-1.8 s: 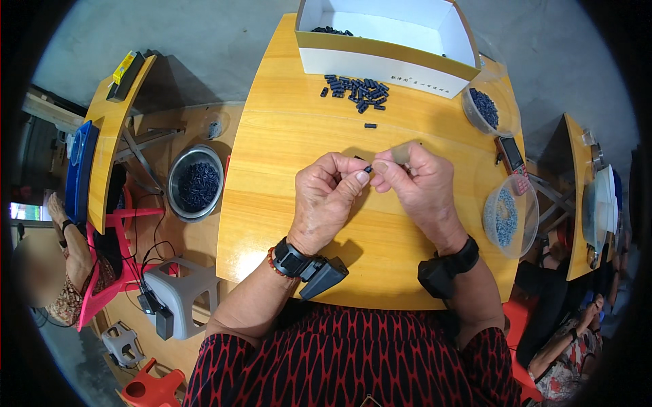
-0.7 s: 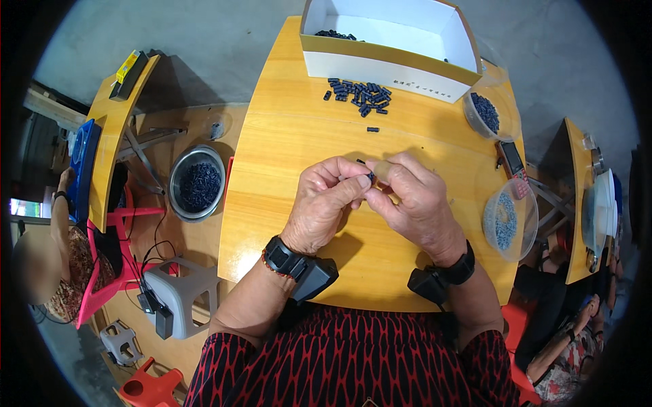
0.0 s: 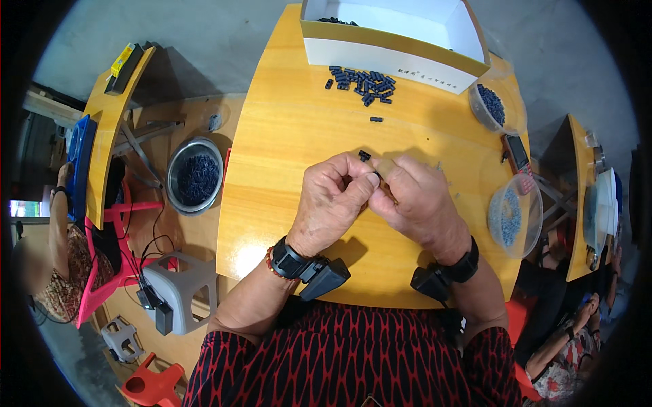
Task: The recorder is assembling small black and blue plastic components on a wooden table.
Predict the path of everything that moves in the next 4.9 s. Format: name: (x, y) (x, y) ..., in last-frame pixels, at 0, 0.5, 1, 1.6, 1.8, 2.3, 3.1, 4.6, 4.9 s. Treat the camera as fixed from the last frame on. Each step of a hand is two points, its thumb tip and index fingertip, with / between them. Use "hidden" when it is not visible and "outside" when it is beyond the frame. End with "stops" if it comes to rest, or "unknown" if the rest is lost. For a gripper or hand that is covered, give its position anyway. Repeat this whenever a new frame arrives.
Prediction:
right hand: (374, 192)/(388, 185) (375, 188)/(385, 178) (388, 174)/(382, 167) (388, 174)/(387, 173) (394, 173)/(391, 167) (396, 176)/(391, 164) (371, 191)/(385, 181) (390, 174)/(385, 161) (391, 172)/(390, 173)

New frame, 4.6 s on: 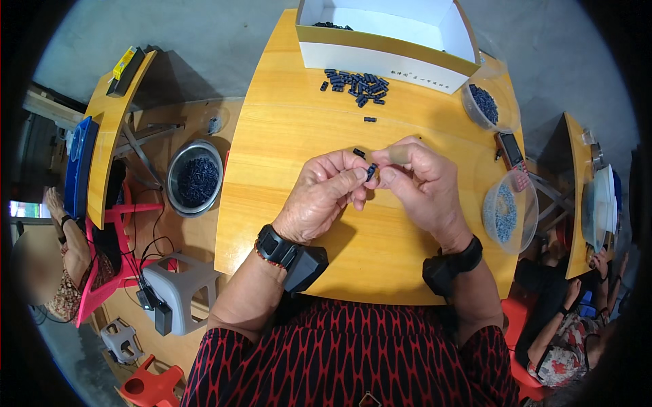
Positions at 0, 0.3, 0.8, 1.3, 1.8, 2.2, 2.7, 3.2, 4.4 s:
black plastic sleeve: (371, 173) (373, 173) (370, 172) (372, 175) (319, 140) hidden hidden hidden hidden
small dark blue plastic insert: hidden hidden hidden hidden (361, 175) (362, 174) (363, 173) (420, 149) (357, 148)
left hand: (360, 169)/(368, 170) (361, 169)/(370, 171) (363, 174)/(368, 173) (359, 168)/(368, 170) (320, 148)/(317, 145) (189, 196)/(185, 199) (235, 236)/(236, 234) (209, 192)/(207, 184) (351, 168)/(350, 164)
right hand: (383, 172)/(378, 159) (384, 170)/(383, 171) (384, 175)/(381, 161) (376, 184)/(371, 162) (407, 149)/(409, 133) (372, 185)/(369, 178) (379, 179)/(378, 175) (428, 152)/(427, 144) (407, 190)/(411, 184)

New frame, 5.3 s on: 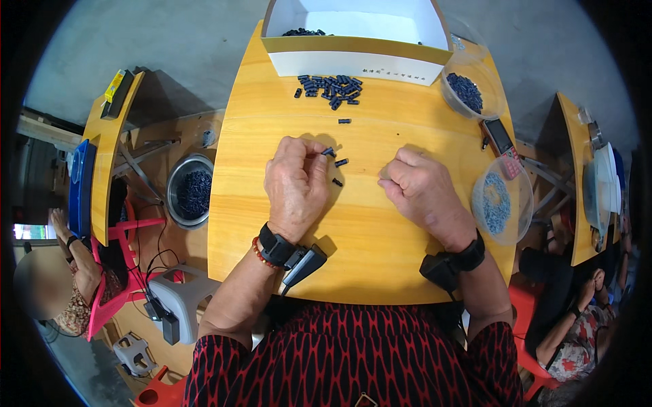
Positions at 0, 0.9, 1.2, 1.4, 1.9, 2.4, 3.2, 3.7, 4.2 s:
black plastic sleeve: (327, 151) (331, 151) (336, 154) (337, 155) (340, 158) (339, 156) (295, 130) (304, 134) (319, 139)
small dark blue plastic insert: (332, 155) (332, 155) (332, 155) (332, 155) (332, 155) (332, 155) (332, 155) (334, 148) (351, 135)
left hand: (319, 156)/(317, 151) (324, 155)/(326, 148) (330, 157)/(331, 150) (331, 157)/(332, 151) (336, 159)/(336, 154) (333, 158)/(335, 156) (295, 135)/(301, 126) (309, 137)/(310, 131) (321, 142)/(321, 139)
right hand: (388, 184)/(393, 181) (361, 157)/(355, 143) (353, 152)/(351, 139) (355, 151)/(355, 141) (365, 160)/(359, 153) (359, 158)/(358, 155) (366, 144)/(362, 131) (344, 149)/(344, 144) (354, 140)/(355, 133)

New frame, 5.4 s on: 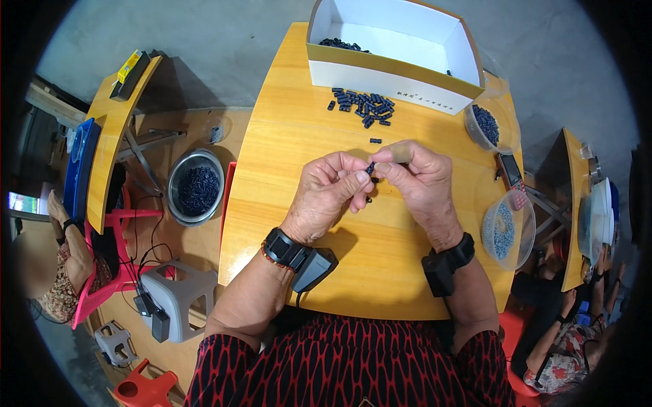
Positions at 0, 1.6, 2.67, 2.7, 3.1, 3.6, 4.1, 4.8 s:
black plastic sleeve: (369, 170) (368, 174) (366, 172) (366, 172) (360, 158) (303, 140) (208, 237) hidden
black plastic sleeve: (375, 180) (375, 180) (375, 180) (375, 180) (375, 180) (372, 180) (395, 181) (383, 195)
left hand: (365, 172)/(367, 169) (360, 167)/(368, 171) (359, 169)/(369, 172) (358, 167)/(369, 170) (351, 161)/(357, 162) (303, 148)/(295, 144) (206, 240)/(205, 240) (303, 217)/(302, 202)
right hand: (381, 164)/(378, 159) (365, 188)/(369, 163) (367, 186)/(370, 158) (367, 185)/(371, 156) (392, 159)/(394, 148) (384, 181)/(382, 174) (395, 185)/(401, 178) (386, 196)/(387, 190)

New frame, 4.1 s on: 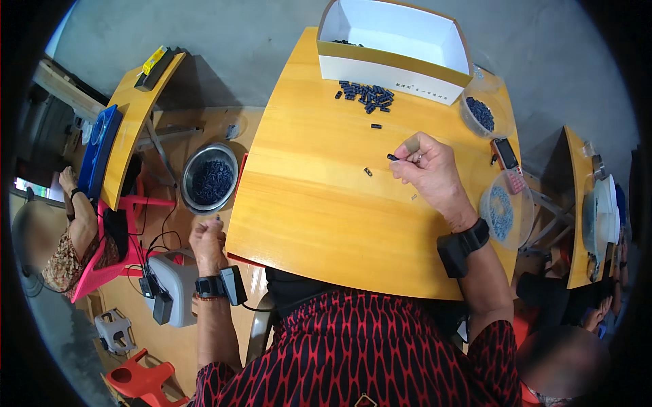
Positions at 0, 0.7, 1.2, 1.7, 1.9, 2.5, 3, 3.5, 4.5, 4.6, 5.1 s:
black plastic sleeve: (392, 158) (379, 166) (376, 166) (373, 167) (372, 165) (378, 166) (378, 167) (382, 169) (383, 169) (383, 168) (371, 164)
left hand: (216, 220)/(215, 221) (308, 185)/(307, 173) (347, 186)/(343, 185) (375, 171)/(373, 164) (373, 171)/(371, 163) (378, 172)/(376, 166) (377, 173)/(374, 168) (380, 175)/(378, 170) (380, 174)/(377, 171) (380, 173)/(376, 170) (373, 169)/(369, 168)
right hand: (393, 165)/(399, 159) (383, 171)/(385, 166) (396, 198)/(394, 191) (421, 204)/(420, 198) (417, 198)/(418, 192) (394, 165)/(393, 159) (402, 164)/(400, 154) (390, 170)/(387, 164) (392, 173)/(391, 168) (392, 171)/(394, 168) (388, 176)/(380, 168)

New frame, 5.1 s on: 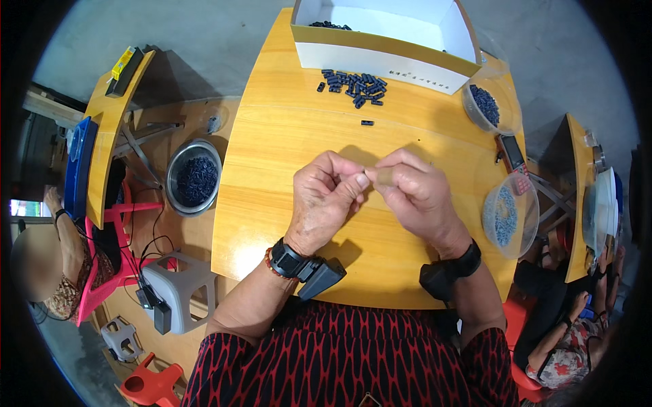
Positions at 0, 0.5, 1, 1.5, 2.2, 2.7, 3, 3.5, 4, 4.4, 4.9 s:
black plastic sleeve: (364, 172) (338, 149) (360, 160) (371, 171) (374, 174) (376, 174) (375, 176) (369, 178) (373, 171) (379, 174) (377, 181)
small dark blue plastic insert: hidden (355, 185) (386, 160) (390, 161) (381, 168) (380, 171) hidden hidden hidden hidden hidden
left hand: (366, 176)/(361, 174) (337, 151)/(332, 146) (359, 164)/(359, 158) (371, 174)/(370, 169) (374, 178)/(371, 174) (376, 179)/(373, 175) (376, 180)/(372, 176) (371, 180)/(371, 179) (368, 175)/(367, 174) (371, 178)/(375, 173) (373, 185)/(373, 188)
right hand: (383, 185)/(375, 177) (363, 193)/(370, 189) (388, 164)/(386, 157) (399, 163)/(393, 154) (390, 165)/(385, 160) (387, 168)/(386, 163) (386, 175)/(397, 174) (377, 181)/(384, 178) (376, 188)/(379, 157) (372, 189)/(379, 166) (375, 193)/(387, 186)

